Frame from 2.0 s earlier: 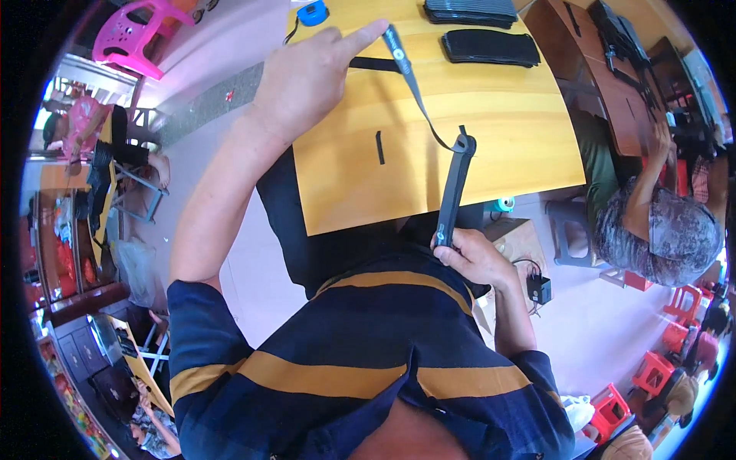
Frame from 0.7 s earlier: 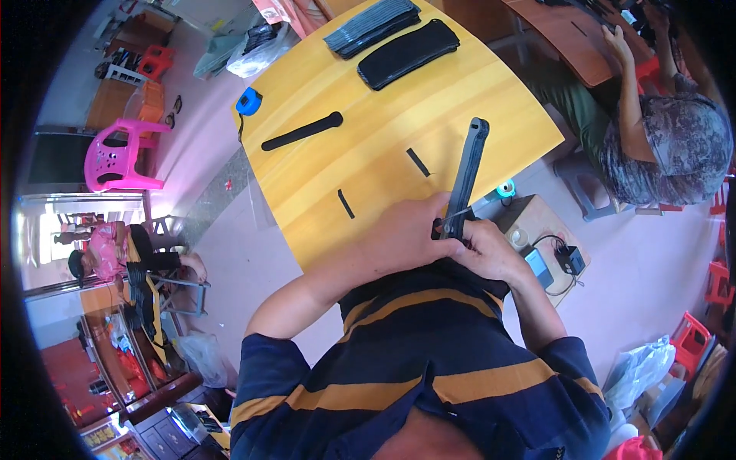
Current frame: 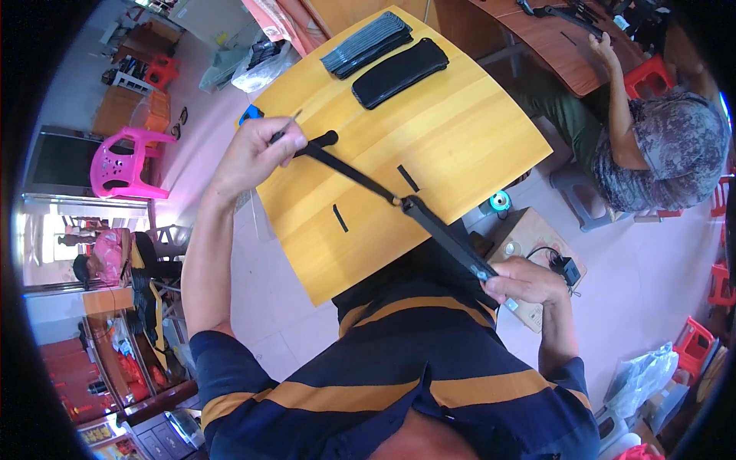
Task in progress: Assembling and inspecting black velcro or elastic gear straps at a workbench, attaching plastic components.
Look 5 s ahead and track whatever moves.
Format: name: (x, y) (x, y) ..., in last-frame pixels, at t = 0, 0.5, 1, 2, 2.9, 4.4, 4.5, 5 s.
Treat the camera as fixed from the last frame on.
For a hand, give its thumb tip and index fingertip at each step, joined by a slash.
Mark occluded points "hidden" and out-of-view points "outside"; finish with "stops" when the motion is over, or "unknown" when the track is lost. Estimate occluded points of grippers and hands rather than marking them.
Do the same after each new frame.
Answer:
bundle of black velcro straps: (449, 239) (541, 194) (517, 216) (430, 204) (418, 216) (415, 223) stops
black velcro strap with buckle: (343, 169) (356, 111) (460, 91) (424, 110) stops
small yellow-handled pick tool: (279, 133) (292, 113) (420, 101) (399, 228) (392, 232) hidden hidden hidden
left hand: (300, 131)/(298, 138) (318, 114)/(316, 123) (435, 102)/(429, 110) (403, 234)/(405, 225) (392, 241)/(395, 232) (383, 244)/(391, 231) stops
right hand: (486, 283)/(497, 294) (510, 244)/(500, 243) (478, 257)/(470, 253) (403, 248)/(408, 259) (424, 225)/(416, 210) (419, 227)/(412, 218) stops

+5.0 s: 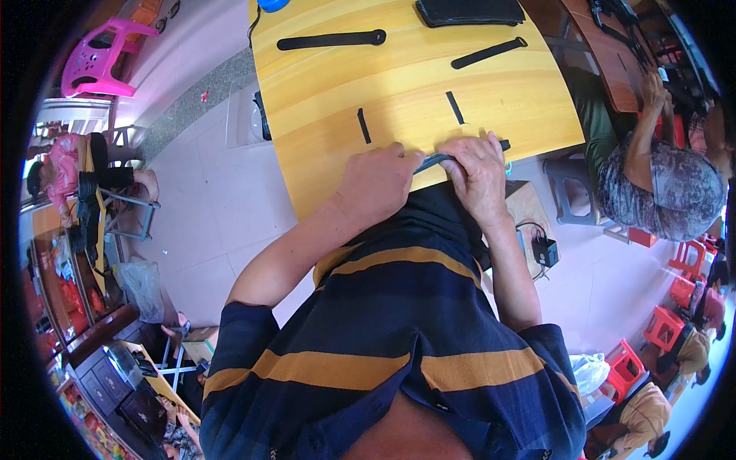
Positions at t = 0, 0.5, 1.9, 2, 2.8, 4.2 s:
bundle of black velcro straps: (447, 158) (448, 158) (447, 157) (447, 157) (447, 156) (438, 171)
left hand: (407, 171)/(415, 159) (407, 170)/(418, 158) (386, 184)/(394, 171) (386, 185)/(393, 171) (375, 174)/(396, 154) (368, 153)/(407, 132)
right hand: (446, 163)/(444, 150) (446, 163)/(444, 150) (449, 161)/(450, 154) (450, 160)/(451, 154) (448, 161)/(449, 154) (460, 231)/(464, 238)

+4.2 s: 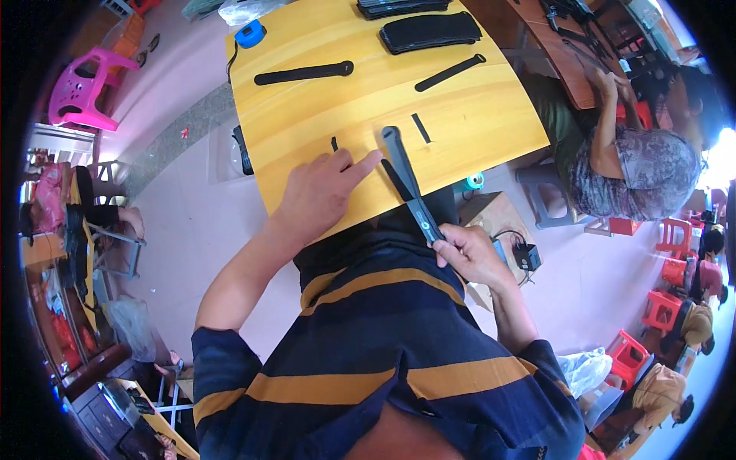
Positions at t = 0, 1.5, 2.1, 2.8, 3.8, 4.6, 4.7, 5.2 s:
bundle of black velcro straps: (411, 190) (403, 191) (405, 185) (397, 182) (392, 175) (382, 175) stops
black velcro strap with buckle: (397, 181) (488, 92) (477, 96) stops
small yellow-handled pick tool: hidden (418, 128) (417, 98) (356, 224) (363, 219) hidden hidden hidden
left hand: (343, 178)/(378, 155) (447, 107)/(452, 100) (419, 109)/(428, 105) (358, 230)/(361, 211) (362, 232)/(366, 214) (358, 227)/(361, 208) (358, 227)/(361, 206) (356, 224)/(357, 202)
right hand: (437, 243)/(442, 250) (423, 244)/(419, 248) (414, 240)/(412, 244) (368, 238)/(371, 241) (377, 214)/(382, 227) (368, 207)/(381, 179) (369, 214)/(376, 181) (363, 214)/(373, 181)

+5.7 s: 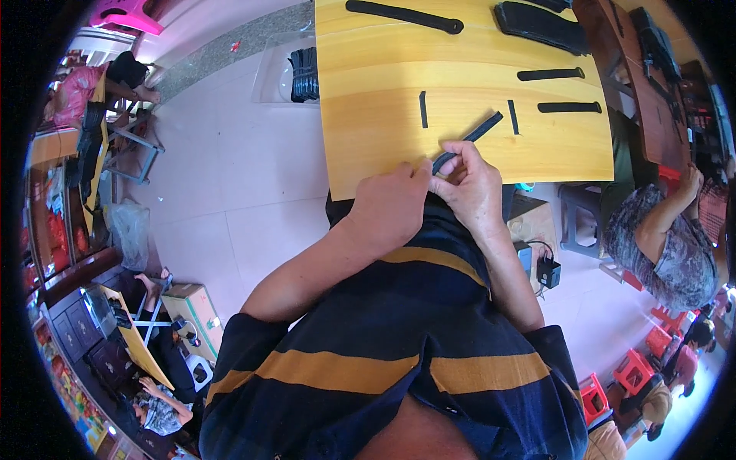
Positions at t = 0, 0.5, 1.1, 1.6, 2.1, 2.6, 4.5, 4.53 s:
bundle of black velcro straps: (461, 144) (461, 150) (458, 163) stops
left hand: (414, 194)/(422, 165) (410, 197)/(419, 172) (406, 183)/(418, 166) (404, 185)/(417, 167) (406, 187)/(419, 167) (407, 187)/(422, 167) (366, 190)/(383, 167) (363, 191)/(380, 168)
right hand: (422, 181)/(446, 152) (444, 176)/(452, 153) (442, 173)/(452, 159) (440, 173)/(450, 160) (438, 174)/(450, 162) (440, 172)/(450, 160) (444, 170)/(455, 166) (447, 170)/(458, 166)

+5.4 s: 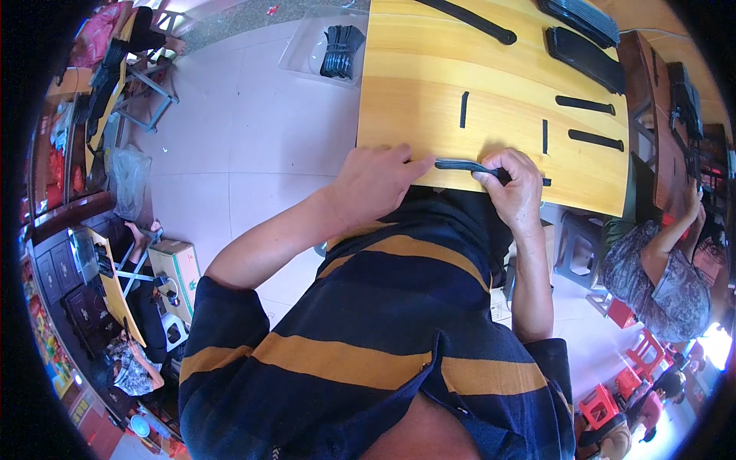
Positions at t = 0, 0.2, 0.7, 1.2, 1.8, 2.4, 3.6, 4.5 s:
bundle of black velcro straps: (490, 171) (490, 172) (509, 167) (540, 175) (485, 150) (495, 148) (492, 192) (508, 175)
black velcro strap with buckle: hidden hidden hidden hidden (468, 149) hidden (433, 3) (417, 35)
small yellow-handled pick tool: hidden hidden hidden hidden (434, 127) hidden (366, 10) (343, 45)
left hand: (404, 175)/(433, 156) (409, 172)/(438, 148) (424, 181)/(452, 167) (447, 205)/(477, 191) (427, 132)/(458, 111) (473, 232)/(498, 197) outside (368, 24)/(361, 31)
right hand: (479, 173)/(491, 171) (478, 173)/(490, 171) (476, 203)/(490, 204) (478, 198)/(475, 200) (469, 221)/(472, 231) (480, 211)/(469, 212) (512, 265)/(498, 266) (507, 239)/(496, 242)

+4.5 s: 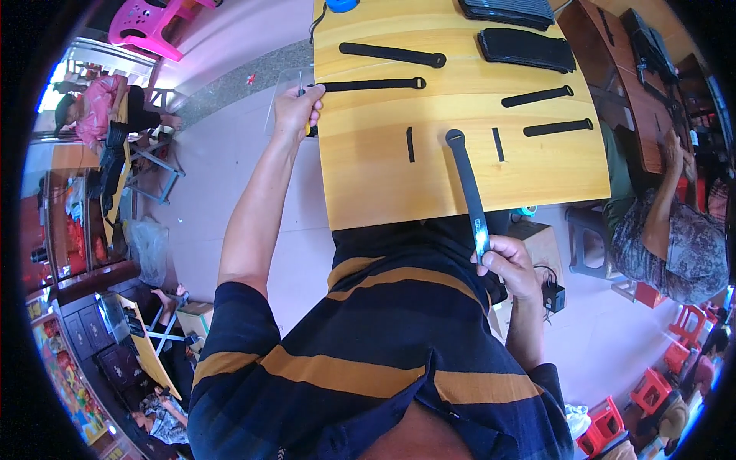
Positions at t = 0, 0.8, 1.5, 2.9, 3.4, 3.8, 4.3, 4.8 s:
bundle of black velcro straps: (470, 193) (435, 167) (437, 170) (439, 188) stops
small yellow-handled pick tool: (305, 110) (392, 198) (402, 207) hidden hidden hidden hidden hidden
left hand: (321, 86)/(317, 94) (392, 206)/(401, 181) (401, 215)/(416, 191) (395, 201)/(405, 189) (395, 202)/(406, 187) (392, 204)/(404, 189) (395, 203)/(403, 192) (381, 212)/(395, 196)
right hand: (483, 254)/(474, 260) (424, 229)/(440, 245) (447, 205)/(453, 193) (434, 194)/(437, 183) stops

